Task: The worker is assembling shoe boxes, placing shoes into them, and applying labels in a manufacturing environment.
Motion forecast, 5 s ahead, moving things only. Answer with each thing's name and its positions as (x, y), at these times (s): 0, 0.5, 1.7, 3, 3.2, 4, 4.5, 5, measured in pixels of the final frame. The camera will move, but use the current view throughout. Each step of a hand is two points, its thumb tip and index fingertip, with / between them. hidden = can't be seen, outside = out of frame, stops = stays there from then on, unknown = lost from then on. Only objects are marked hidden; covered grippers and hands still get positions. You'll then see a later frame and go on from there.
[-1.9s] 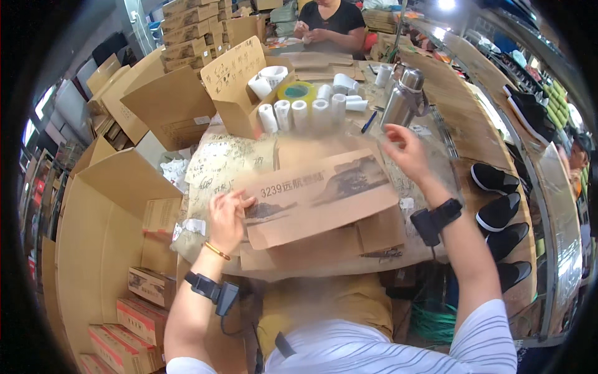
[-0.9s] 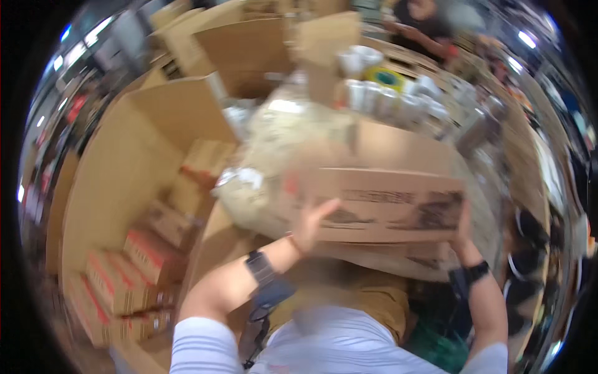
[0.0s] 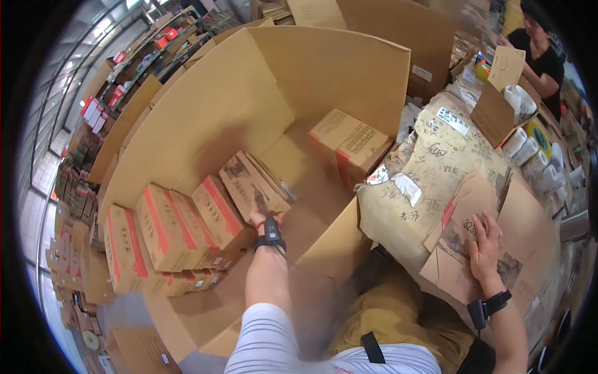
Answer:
brown shoe box with landscape print: (254, 187) (256, 177) (302, 208) stops
brown shoe box with landscape print: (486, 238) (486, 238) (525, 255) (534, 244) (541, 255) (528, 258) (533, 260) (537, 260)
left hand: (251, 199)/(264, 196) (248, 206)/(264, 205) (466, 252)/(462, 207) (515, 201)/(519, 163) (510, 214)/(527, 183) (509, 240)/(521, 212) (511, 250)/(523, 223) (514, 237)/(527, 224)
right hand: (474, 239)/(478, 217) (470, 243)/(476, 219) (515, 315)/(531, 297) (556, 248)/(567, 240) (549, 263)/(566, 240) unknown

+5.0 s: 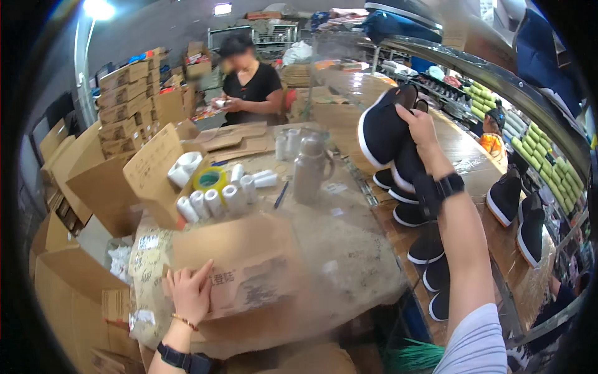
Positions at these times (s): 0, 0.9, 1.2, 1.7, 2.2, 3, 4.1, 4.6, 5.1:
brown shoe box with landscape print: (238, 276) (188, 301) (188, 301) (202, 274) (210, 285) (203, 288) (93, 338) (122, 349) (127, 347)
black shoe with orange sole: (383, 126) (219, 270) (220, 297) (199, 310) (199, 310) hidden hidden hidden hidden
black shoe with orange sole: (411, 154) (303, 292) (284, 286) (211, 274) hidden hidden hidden hidden hidden
left hand: (207, 284)/(208, 265) (208, 291)/(195, 273) (207, 298)/(202, 284) (169, 283)/(162, 262) (170, 297)/(158, 286) (223, 320)/(203, 269) outside (141, 367)/(145, 355) (140, 367)/(145, 354)
right hand: (398, 107)/(398, 118) (318, 283)/(295, 285) (295, 286)/(277, 287) (232, 282)/(233, 277) (272, 239)/(271, 223) (263, 273)/(242, 249) (187, 309)/(169, 292) (168, 332)/(146, 312) (177, 309)/(163, 297)

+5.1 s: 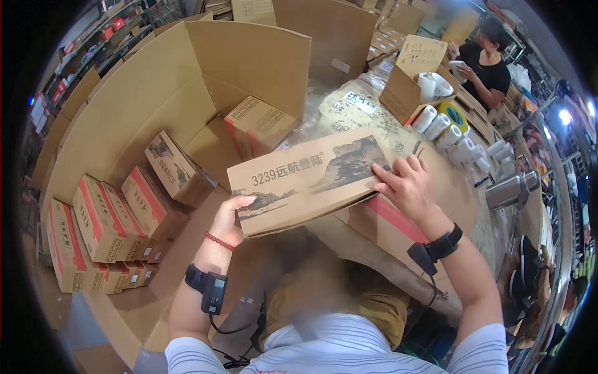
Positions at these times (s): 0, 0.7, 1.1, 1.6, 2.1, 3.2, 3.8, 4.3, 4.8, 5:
brown shoe box with landscape print: (311, 182) (308, 183) (292, 177) (158, 162) (147, 161) (170, 161) stops
brown shoe box with red stripe: (411, 220) (411, 220) (411, 220) (411, 220) (411, 220) (475, 222) (455, 209) (452, 207) (449, 207) (454, 216)
left hand: (250, 200)/(262, 190) (251, 200)/(263, 190) (232, 204)/(243, 192) (159, 175)/(168, 174) (149, 171)/(150, 174) (441, 238)/(431, 179) (428, 164)/(418, 134) (442, 193)/(432, 140) (441, 176)/(444, 148) (412, 178)/(431, 147)
right hand: (378, 189)/(379, 168) (325, 207)/(302, 185) (348, 212)/(342, 181) (396, 200)/(396, 185) (386, 202)/(386, 186) (465, 282)/(481, 257) (468, 206)/(464, 198) (469, 215)/(468, 207) (481, 215)/(498, 199) (469, 218)/(486, 198)

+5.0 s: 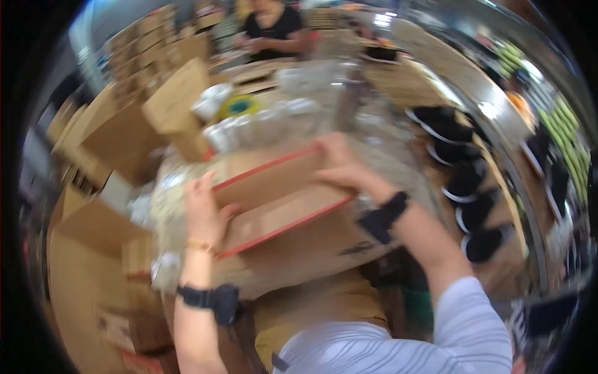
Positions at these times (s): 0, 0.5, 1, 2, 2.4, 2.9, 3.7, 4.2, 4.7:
brown shoe box with red stripe: (280, 201) (293, 210) (295, 204) (261, 189) (261, 189) (273, 179) (261, 212) (271, 221) (96, 329)
black shoe with black sole: (453, 152) (453, 152) (454, 157) (320, 144) (291, 204) (285, 211) hidden hidden hidden
black shoe with black sole: (464, 180) (464, 180) (459, 179) (413, 193) (370, 156) (280, 182) hidden hidden hidden
left hand: (226, 208)/(210, 174) (247, 213)/(241, 187) (258, 218)/(250, 193) (303, 212)/(285, 173) (265, 220)/(268, 208) (232, 198)/(210, 169) (260, 225)/(256, 178) (236, 221)/(203, 206) outside
right hand: (311, 177)/(312, 142) (395, 150)/(397, 147) (462, 154)/(465, 162) (406, 196)/(388, 189) (357, 172)/(355, 159) (332, 161)/(335, 152) (327, 205)/(301, 164) (372, 167)/(357, 162) (296, 196)/(288, 177)

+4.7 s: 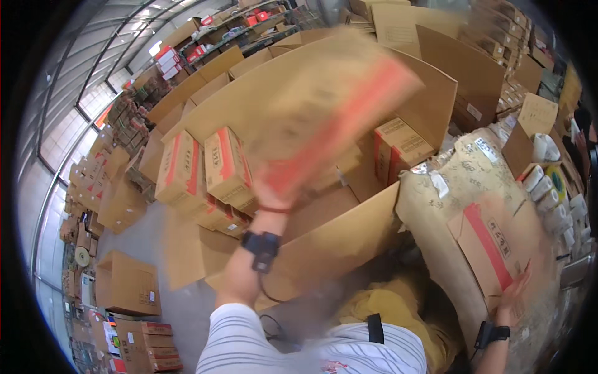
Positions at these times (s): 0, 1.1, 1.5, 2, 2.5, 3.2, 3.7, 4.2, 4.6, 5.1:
brown shoe box with landscape print: hidden hidden hidden hidden hidden hidden outside (548, 295) (501, 272) (524, 272)
left hand: (259, 167)/(279, 159) (433, 230)/(440, 217) (447, 336)/(460, 334) (442, 342)/(455, 337) (446, 359)/(460, 356) (451, 361)/(465, 356) (446, 356)/(462, 350) (459, 295)/(466, 261) (427, 245)/(432, 222) (481, 314)/(499, 234)
right hand: (524, 274)/(531, 258) (506, 291)/(519, 283) outside outside outside outside unknown

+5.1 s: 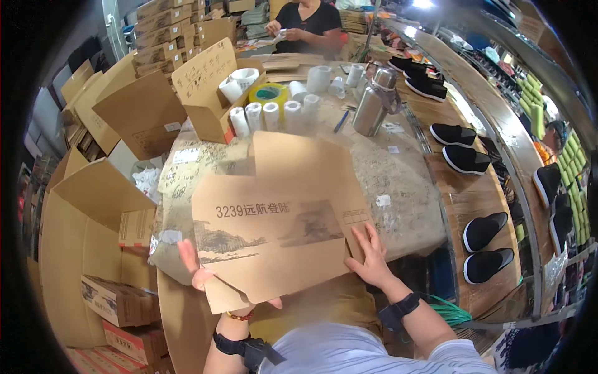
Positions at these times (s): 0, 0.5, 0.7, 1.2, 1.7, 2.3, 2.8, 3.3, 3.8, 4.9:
brown shoe box with landscape print: (280, 220) (281, 193) (296, 190) (280, 200) (305, 193) (299, 189) (302, 200) (267, 198) (267, 198) (281, 180)
black shoe with orange sole: (547, 184) (547, 184) (547, 184) (547, 184) (547, 184) (544, 181) (480, 122) (350, 213) (317, 161) (290, 223)
black shoe with orange sole: (561, 224) (561, 224) (561, 224) (561, 224) (561, 224) (547, 200) (521, 166) (417, 191) (392, 210) (288, 192)
left hand: (281, 302)/(194, 262) (202, 176)/(211, 170) (237, 188)/(220, 163) (234, 196)/(228, 175) (228, 181)/(216, 144) (254, 198)/(245, 172) (263, 205)/(270, 179) (329, 237)/(328, 213) (280, 195)/(280, 170) (248, 206)/(224, 176)
right hand: (350, 260)/(356, 230) (333, 203)/(328, 185) (308, 183)/(304, 173) (337, 174)/(343, 148) (344, 155)/(353, 144) (548, 180)/(559, 184) (503, 130)/(513, 140) (402, 200)/(382, 199) (386, 213)/(366, 206) (346, 173)/(354, 155)

